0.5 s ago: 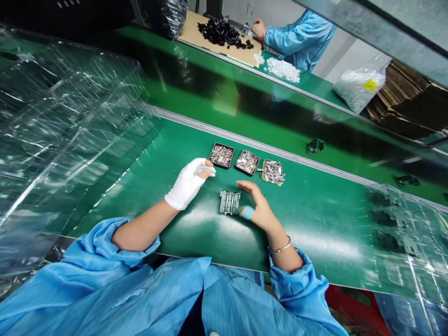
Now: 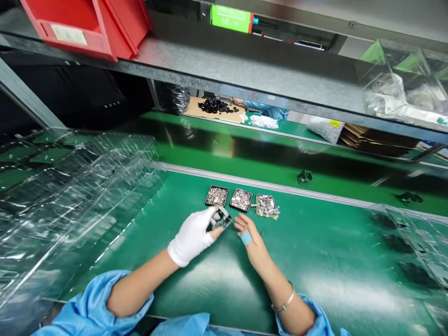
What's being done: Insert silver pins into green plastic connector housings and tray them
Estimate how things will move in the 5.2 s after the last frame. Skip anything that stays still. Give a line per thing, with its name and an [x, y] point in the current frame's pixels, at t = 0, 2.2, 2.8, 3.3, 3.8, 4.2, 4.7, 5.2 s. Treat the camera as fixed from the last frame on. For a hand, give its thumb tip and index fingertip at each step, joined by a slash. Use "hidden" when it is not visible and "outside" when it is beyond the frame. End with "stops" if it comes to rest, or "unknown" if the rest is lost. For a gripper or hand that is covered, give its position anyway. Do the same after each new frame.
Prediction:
green plastic connector housing: [219, 220] [201, 161] stops
green plastic connector housing: hidden outside [228, 241] [223, 239] stops
left hand: [219, 224]/[219, 207] outside [210, 214]/[210, 213] [215, 199]/[213, 201] [213, 197]/[214, 198] [215, 197]/[213, 199] [212, 199]/[213, 201] [214, 190]/[212, 196]
right hand: [239, 231]/[238, 219] [227, 255]/[221, 252] [225, 253]/[232, 224] [233, 241]/[236, 218] [236, 238]/[236, 220] [236, 239]/[234, 222] stops

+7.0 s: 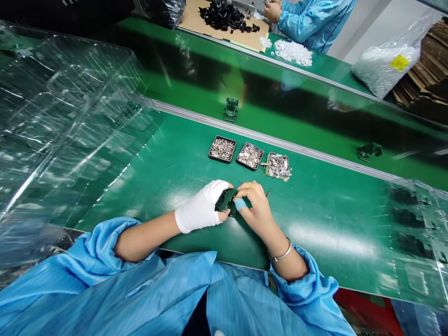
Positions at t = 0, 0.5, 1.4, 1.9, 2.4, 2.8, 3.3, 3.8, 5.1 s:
left hand: [226, 208]/[232, 190] [225, 209]/[233, 193] [227, 196]/[233, 189] [231, 197]/[234, 191] [230, 197]/[230, 196] [229, 196]/[232, 192] [226, 168]/[226, 172] [226, 170]/[227, 175] [229, 179]/[226, 187]
right hand: [238, 199]/[235, 200] [239, 199]/[235, 199] [240, 200]/[235, 200] [243, 204]/[234, 193] [241, 206]/[232, 196] [244, 190]/[237, 187] [258, 158]/[251, 157] [258, 155]/[253, 153] [230, 183]/[232, 185]

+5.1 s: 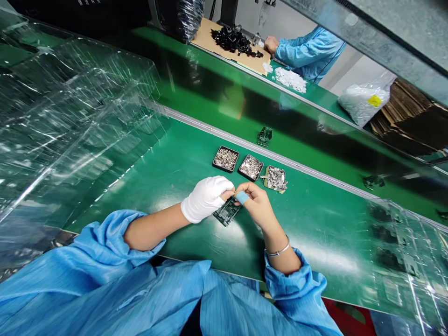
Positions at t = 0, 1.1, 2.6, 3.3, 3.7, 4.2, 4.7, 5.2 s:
green plastic connector housing: [227, 211] [227, 205] [222, 205] [223, 201] [223, 200] [235, 197] [224, 203] [231, 205]
thin L-shaped metal hex key: hidden hidden [244, 196] [236, 195] [236, 195] [247, 197] [261, 201] [261, 201]
left hand: [235, 188]/[230, 195] [228, 211]/[234, 195] [219, 219]/[223, 193] [216, 208]/[223, 190] [216, 208]/[223, 190] [226, 216]/[230, 182] [224, 212]/[230, 191] [236, 200]/[232, 201]
right hand: [235, 192]/[236, 194] [242, 205]/[237, 204] [248, 197]/[244, 196] [246, 208]/[237, 205] [245, 212]/[236, 209] [233, 210]/[232, 207] [288, 193]/[284, 190] [254, 201]/[251, 199]

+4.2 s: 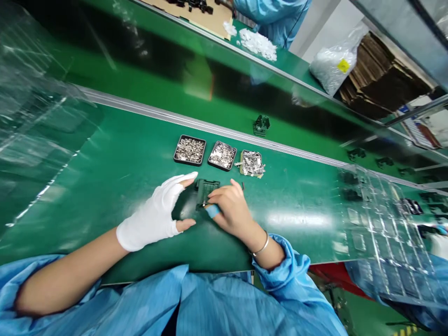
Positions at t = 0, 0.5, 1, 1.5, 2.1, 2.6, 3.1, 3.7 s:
green plastic connector housing: [206, 193] [195, 202] [199, 206] [198, 202] [198, 206] [201, 203] [204, 195] [145, 97]
thin L-shaped metal hex key: [218, 193] [232, 197] stops
left hand: [197, 218]/[195, 179] [197, 213]/[200, 188] [203, 201]/[201, 201] [192, 193]/[200, 187] [199, 189]/[201, 192] [191, 183]/[190, 170] [182, 176]/[183, 170] [151, 110]/[134, 92]
right hand: [205, 209]/[203, 206] [267, 176]/[263, 174] [226, 196]/[223, 194] [213, 194]/[208, 195] [205, 195]/[202, 192] [213, 188]/[211, 181] [207, 208]/[210, 180] [226, 204]/[226, 185]

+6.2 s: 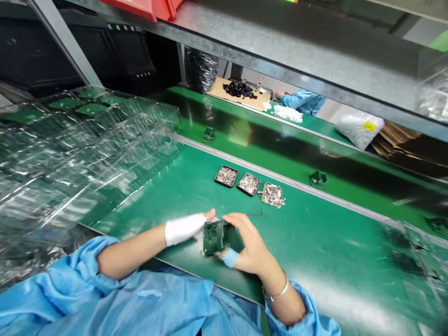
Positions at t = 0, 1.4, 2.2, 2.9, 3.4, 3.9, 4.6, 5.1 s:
green plastic connector housing: [218, 237] [228, 219] stops
left hand: [218, 202]/[218, 215] [222, 172]/[222, 172] [223, 170]/[221, 173] [221, 172]/[220, 174] [224, 167]/[221, 169] [240, 198]/[235, 196] [239, 210]/[235, 215] [226, 227]/[229, 208]
right hand: [219, 251]/[221, 216] [241, 213]/[239, 202] [240, 215]/[238, 204] [240, 215]/[237, 204] [241, 215]/[238, 204] [236, 200]/[237, 202] [235, 211]/[238, 213] [250, 207]/[250, 208]

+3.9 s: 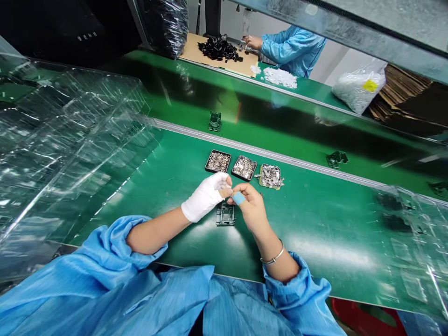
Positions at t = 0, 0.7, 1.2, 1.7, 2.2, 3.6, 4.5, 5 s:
left hand: [235, 190]/[230, 187] [236, 204]/[231, 208] [224, 218]/[226, 198] [224, 212]/[229, 196] [225, 216]/[229, 197] [223, 206]/[223, 203] [218, 189]/[218, 190] [217, 190]/[217, 192]
right hand: [231, 192]/[232, 193] [231, 206]/[235, 205] [247, 196]/[248, 197] [233, 205]/[230, 207] [234, 205]/[230, 205] [234, 214]/[225, 204] [253, 171]/[247, 170] [253, 166]/[247, 163]

